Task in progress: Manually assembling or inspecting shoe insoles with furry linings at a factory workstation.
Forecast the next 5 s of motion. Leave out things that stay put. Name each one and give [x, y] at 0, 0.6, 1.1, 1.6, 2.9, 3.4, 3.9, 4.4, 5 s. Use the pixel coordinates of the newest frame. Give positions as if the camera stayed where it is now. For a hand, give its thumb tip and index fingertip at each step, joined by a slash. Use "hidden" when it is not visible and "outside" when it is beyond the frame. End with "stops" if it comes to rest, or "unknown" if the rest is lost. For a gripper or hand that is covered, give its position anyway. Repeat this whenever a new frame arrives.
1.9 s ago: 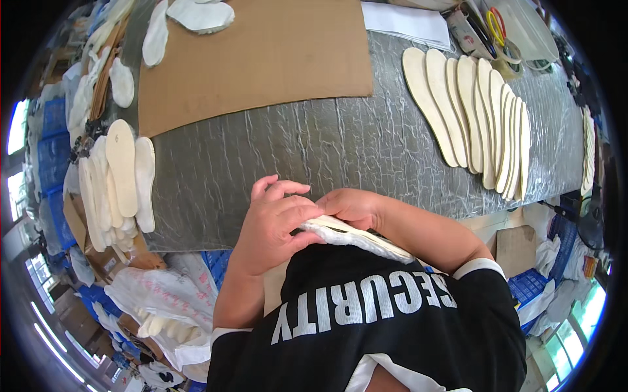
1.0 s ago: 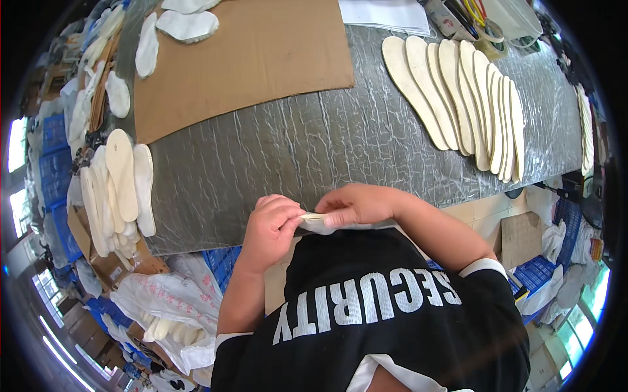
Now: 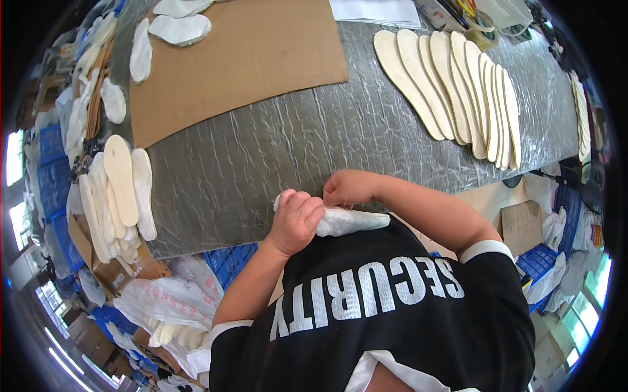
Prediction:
cream insole with white furry lining: [334, 220] [334, 219] [331, 219] [336, 221] [347, 216] [344, 212] [347, 210] [345, 209] [342, 214]
left hand: [317, 215]/[320, 211] [316, 207]/[313, 203] [315, 205]/[311, 204] [313, 216]/[311, 212] [322, 201]/[315, 199] [321, 202]/[319, 199] [328, 203]/[325, 200] [319, 205]/[317, 200] [321, 212]/[320, 204]
right hand: [323, 206]/[328, 211] [318, 199]/[321, 204] [338, 221]/[334, 215] [330, 212]/[334, 215] [346, 203]/[345, 201] [350, 213]/[354, 206] [356, 213]/[360, 206] [345, 213]/[351, 207] [336, 212]/[346, 207]

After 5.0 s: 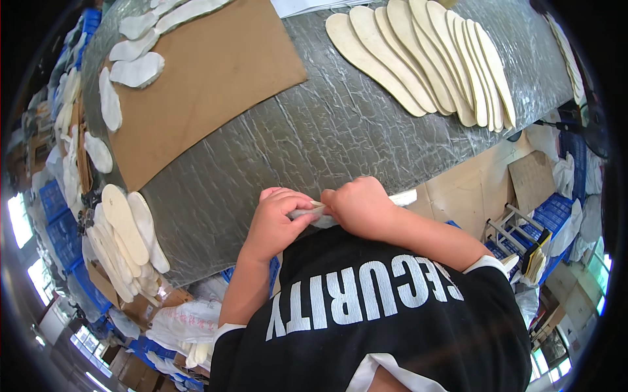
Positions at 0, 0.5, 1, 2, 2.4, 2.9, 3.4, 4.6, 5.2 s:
cream insole with white furry lining: [332, 215] [331, 216] [337, 200] [322, 181] [332, 222] [322, 214] [331, 143] [318, 172] [369, 190]
left hand: [310, 217]/[308, 210] [310, 217]/[307, 211] [303, 204]/[302, 197] [288, 202]/[285, 181] [270, 212]/[277, 203] [274, 228]/[273, 233] [326, 209]/[323, 213] [287, 227]/[292, 211] [338, 202]/[336, 185]
right hand: [325, 214]/[335, 207] [327, 220]/[333, 211] [317, 199]/[324, 192] [345, 189]/[325, 167] [354, 225]/[335, 213] [367, 214]/[348, 202] [331, 234]/[341, 207] [378, 180]/[384, 183] [409, 171]/[407, 166]

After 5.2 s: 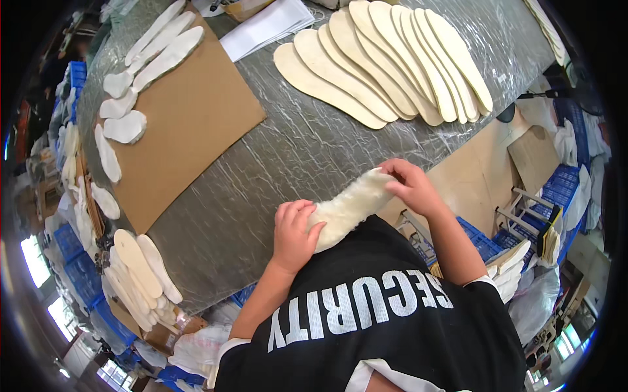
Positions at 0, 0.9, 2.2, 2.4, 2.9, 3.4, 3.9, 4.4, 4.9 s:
cream insole with white furry lining: [345, 209] [348, 215] [313, 199] [316, 195] [313, 191] [332, 211] [352, 233] [369, 241] [362, 247]
left hand: [319, 224]/[312, 209] [337, 210]/[337, 201] [304, 164]/[304, 161] [297, 152]/[296, 149] [271, 157]/[273, 156] [307, 206]/[300, 209] [329, 233]/[330, 229] [355, 260]/[355, 257] [355, 267]/[339, 241]
right hand: [383, 183]/[382, 178] [403, 183]/[400, 174] [321, 171]/[311, 162] [311, 190]/[304, 165] [312, 202]/[293, 181] [341, 218]/[321, 197] [360, 241]/[348, 224] [385, 241]/[378, 238] [391, 254]/[389, 251]

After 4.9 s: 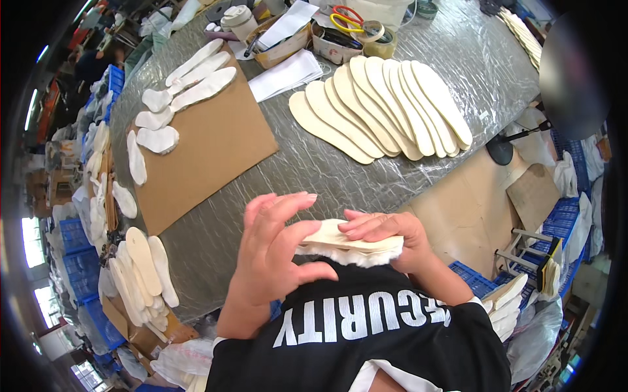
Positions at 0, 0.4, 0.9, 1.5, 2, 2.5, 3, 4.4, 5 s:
cream insole with white furry lining: [339, 242] [320, 227] [326, 229] [322, 221] [316, 212] [312, 209] [327, 201] [354, 225] [353, 225]
left hand: [332, 256]/[316, 223] [299, 234]/[311, 223] [308, 237]/[318, 226] [289, 236]/[297, 220] [319, 241]/[310, 214] [328, 221]/[325, 188] [307, 181]/[278, 143] [313, 245]/[318, 253] [316, 245]/[317, 254]
right hand: [364, 250]/[361, 246] [363, 237]/[363, 228] [365, 231]/[363, 224] [372, 223]/[366, 217] [370, 208]/[368, 184] [341, 225]/[350, 183] [328, 189]/[321, 184] [336, 265]/[329, 252] [329, 265]/[333, 252]

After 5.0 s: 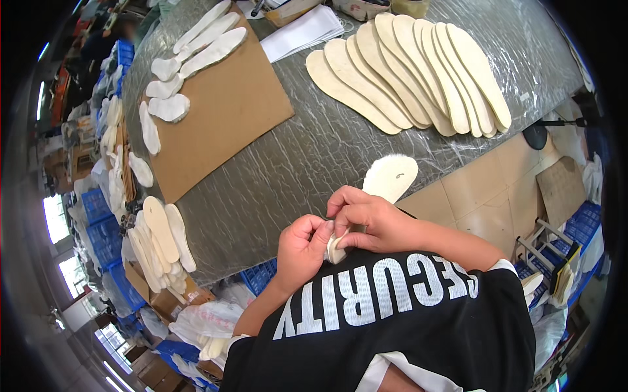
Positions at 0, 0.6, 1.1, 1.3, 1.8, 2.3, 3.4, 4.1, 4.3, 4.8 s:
cream insole with white furry lining: [371, 206] [376, 212] [379, 211] [376, 212] [353, 230] [357, 235] [353, 209] [350, 181] [375, 203] [384, 246]
left hand: [328, 224]/[329, 233] [330, 234]/[331, 238] [337, 247]/[329, 244] [336, 247]/[330, 238] [319, 252]/[308, 248] [329, 249]/[318, 244] [348, 213]/[343, 207] [323, 159]/[325, 157] [333, 186]/[336, 181] [345, 232]/[345, 226]
right hand: [340, 248]/[346, 235] [335, 240]/[340, 227] [340, 242]/[344, 228] [343, 246]/[341, 226] [373, 237]/[373, 217] [374, 244]/[375, 231] [369, 206]/[368, 172] [336, 172]/[330, 134] [344, 184]/[321, 175] [349, 212]/[348, 228]

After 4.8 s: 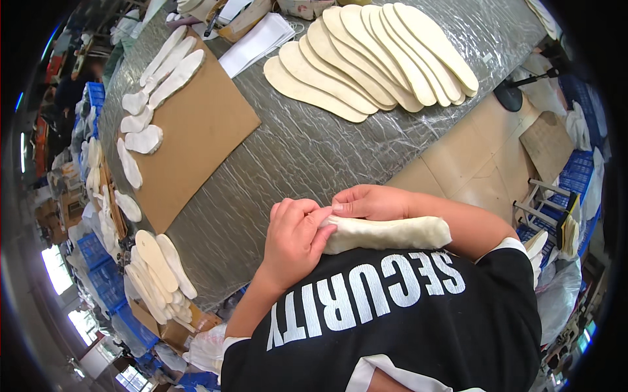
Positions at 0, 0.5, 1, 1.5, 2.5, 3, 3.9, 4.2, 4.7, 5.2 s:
cream insole with white furry lining: [373, 234] [377, 236] [376, 241] [367, 246] [345, 262] [327, 181] [317, 171] [309, 171] [282, 193] [239, 198]
left hand: [330, 227]/[328, 221] [333, 239]/[335, 235] [331, 235]/[329, 233] [320, 243]/[319, 237] [317, 263]/[311, 262] [308, 219]/[308, 211] [325, 176]/[304, 148] [299, 202]/[272, 177] [254, 210]/[271, 197] [195, 233]/[225, 203]
right hand: [330, 207]/[333, 224] [338, 222]/[349, 230] [343, 237]/[349, 234] [356, 247]/[351, 242] [353, 264]/[353, 255] [327, 204]/[323, 193] [317, 149]/[306, 125] [331, 165]/[323, 130] [300, 193]/[271, 176] [273, 187]/[275, 181]

